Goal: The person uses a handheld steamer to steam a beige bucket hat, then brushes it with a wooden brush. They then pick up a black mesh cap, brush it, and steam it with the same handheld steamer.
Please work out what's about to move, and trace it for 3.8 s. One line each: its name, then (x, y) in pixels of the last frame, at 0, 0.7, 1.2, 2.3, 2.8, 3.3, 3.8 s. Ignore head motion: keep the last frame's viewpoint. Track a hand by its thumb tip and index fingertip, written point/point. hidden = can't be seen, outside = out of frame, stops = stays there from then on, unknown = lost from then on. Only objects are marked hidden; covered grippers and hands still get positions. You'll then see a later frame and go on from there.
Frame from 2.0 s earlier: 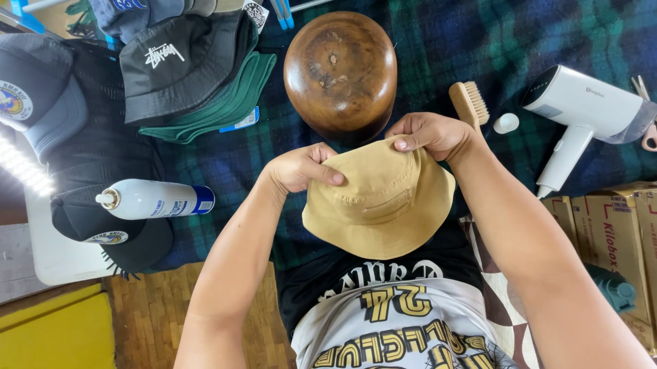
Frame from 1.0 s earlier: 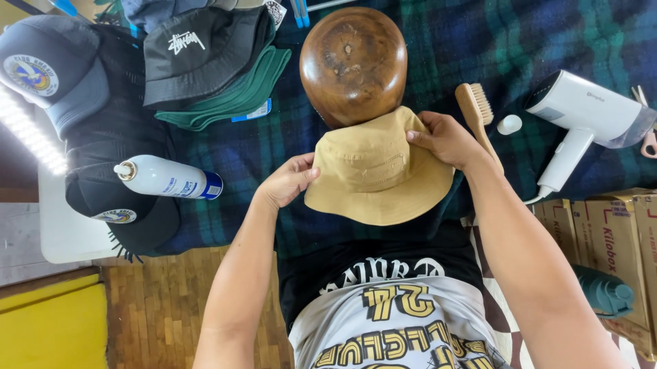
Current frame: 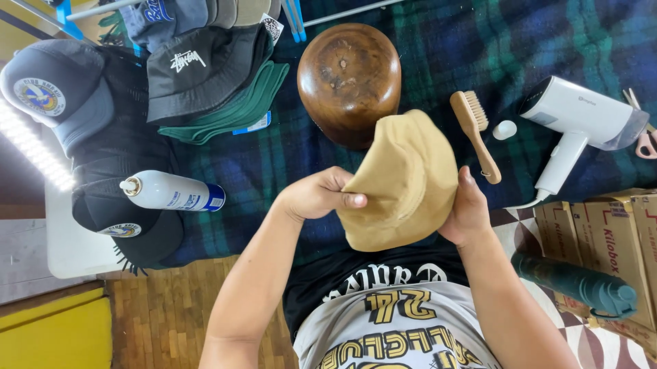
beige bucket hat: (400, 182) (401, 171) (402, 161) (387, 141) (215, 80) (197, 62) (192, 60)
left hand: (368, 204)/(373, 207) (363, 152)/(363, 168) (328, 184)/(344, 165) (316, 207)/(319, 185) (191, 137)/(175, 122) (187, 96)/(148, 123) (218, 99)/(178, 95)
right hand: (465, 166)/(429, 161) (439, 179)/(438, 158) (444, 169)/(437, 154) (463, 139)/(438, 121) (272, 91)/(257, 83) (247, 64)/(262, 69) (252, 66)/(269, 21)

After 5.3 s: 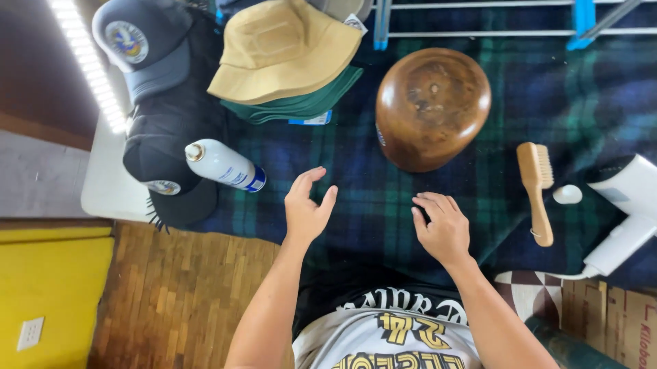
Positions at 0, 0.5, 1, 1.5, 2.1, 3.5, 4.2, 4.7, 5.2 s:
black mesh cap: (143, 46) (143, 46) (145, 48) (112, 27) (379, 125) (439, 230) (428, 235) (423, 247) (426, 139)
left hand: (334, 187)/(325, 173) (164, 180)/(164, 178) (150, 95)/(146, 76) (82, 71)/(92, 50) (379, 246)/(360, 205) (425, 249)/(445, 186) (418, 250)/(443, 189) (416, 244)/(443, 214) (390, 94)/(393, 89)
right hand: (414, 206)/(415, 201) (413, 205)/(412, 200) (417, 204)/(414, 201) (416, 202)/(414, 199) (416, 199)/(418, 158) (439, 242)/(444, 222) (430, 251)/(437, 233) (424, 248)/(439, 258) (474, 95)/(479, 91)

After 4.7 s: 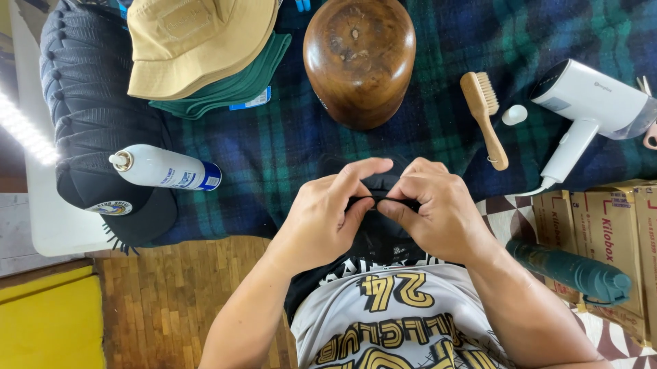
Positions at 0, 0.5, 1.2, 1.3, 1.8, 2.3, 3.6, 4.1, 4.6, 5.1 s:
black mesh cap: (376, 203) (361, 94) (360, 75) (359, 74) (358, 64) (361, 69) (362, 72) (357, 80) stops
wooden brush: (483, 115) (483, 115) (483, 115) (483, 115) (483, 115) (481, 106) (448, 102) (320, 156) (368, 162) (334, 163)
left hand: (368, 202)/(385, 165) (309, 55)/(310, 48) (323, 8)/(336, 8) (319, 7)/(332, 4) (281, 40)/(311, 17) (381, 161)/(310, 120) (337, 151)/(313, 127) (287, 160)/(312, 127) (287, 159)/(318, 127) (288, 167)/(300, 129)
right hand: (380, 204)/(397, 211) (396, 36)/(400, 31) (402, 13)/(387, 12) (399, 2)/(386, 7) (413, 10)/(384, 1) (473, 145)/(493, 120) (450, 134)/(458, 112) (340, 181)/(337, 155) (387, 184)/(382, 161) (357, 179)/(347, 157)

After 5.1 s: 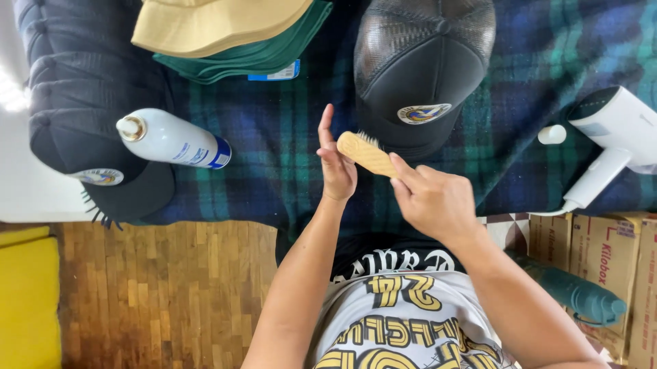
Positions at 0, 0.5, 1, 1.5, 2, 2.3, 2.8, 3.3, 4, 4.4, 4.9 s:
black mesh cap: (421, 70) (417, 63) (415, 63) (409, 65) (396, 72) stops
wooden brush: (374, 159) (472, 127) (489, 77) (494, 78) (448, 156) (430, 167) (515, 126) (514, 126) (512, 132) stops
left hand: (316, 155)/(330, 114) (375, 151)/(344, 114) (389, 165)/(340, 116) (369, 148)/(343, 116) (348, 143)/(335, 119) (350, 142)/(339, 117) (397, 167)/(343, 134) (369, 153)/(335, 125) (386, 143)/(376, 147) (373, 145)/(375, 140) (336, 134)/(327, 126)
right hand: (398, 180)/(390, 155) (473, 158)/(474, 140) (499, 107)/(496, 90) (505, 120)/(504, 95) (458, 183)/(471, 158) (448, 195)/(452, 173) (511, 167)/(532, 141) (498, 164)/(514, 151) (444, 175)/(443, 163) (445, 180)/(442, 168) (465, 174)/(464, 165)

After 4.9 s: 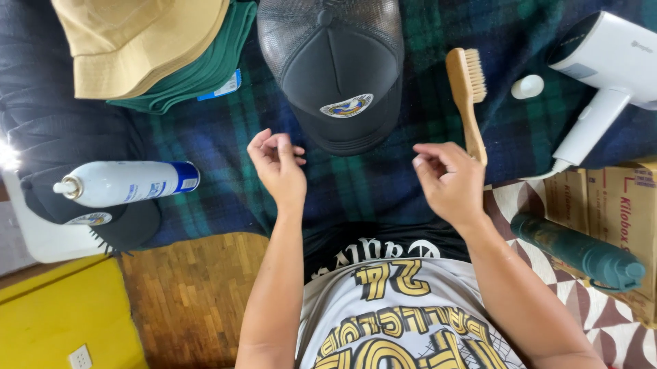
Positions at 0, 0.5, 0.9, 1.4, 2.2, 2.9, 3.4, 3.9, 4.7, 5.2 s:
black mesh cap: (333, 66) (330, 69) (330, 69) (341, 72) (329, 60) (328, 63) (342, 74) (351, 79) (347, 81) (342, 81)
pink-handled scissors: outside outside outside outside outside (536, 142) (423, 182) (387, 196) (371, 174) (365, 175)
left hand: (282, 141)/(270, 134) (343, 153)/(338, 148) (337, 163)/(337, 166) (337, 153)/(313, 128) (350, 156)/(344, 152) (331, 151)/(332, 151) (331, 151)/(332, 153) (333, 154)/(333, 157) stops
right hand: (419, 158)/(413, 149) (517, 125)/(519, 117) (349, 161)/(338, 148) (352, 151)/(356, 157) (421, 125)/(423, 133) unknown

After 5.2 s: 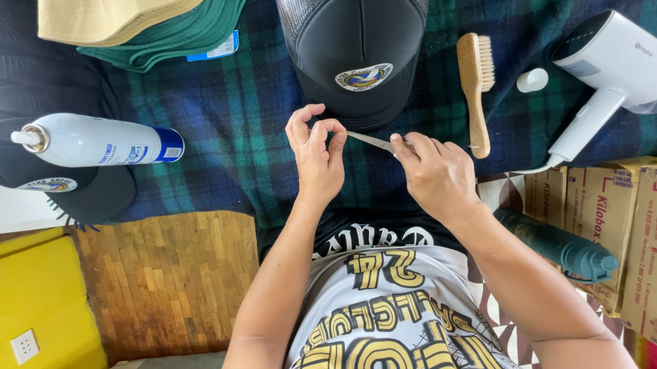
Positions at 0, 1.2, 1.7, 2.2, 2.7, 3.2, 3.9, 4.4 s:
black mesh cap: (353, 53) (342, 26) (342, 26) (348, 46) (344, 44) (340, 42) (350, 45) (353, 46)
pink-handled scissors: (388, 147) (581, 135) (560, 111) stops
white handheld steamer: (612, 70) (612, 70) (612, 70) (617, 70) (644, 74) (501, 118) (453, 127) (442, 138)
left hand: (341, 130)/(340, 136) (307, 135)/(288, 113) (309, 133)/(299, 114) (335, 106)/(315, 83) (315, 104)/(318, 93) (312, 108)/(318, 101) (312, 108)/(311, 89) (310, 108)/(313, 87)
right hand: (414, 153)/(397, 141) (538, 157)/(544, 155) (549, 123)/(557, 121) (563, 104)/(596, 114) (587, 132)/(618, 114) (463, 151)/(465, 144) (420, 154)/(424, 154) (408, 165)/(411, 164)

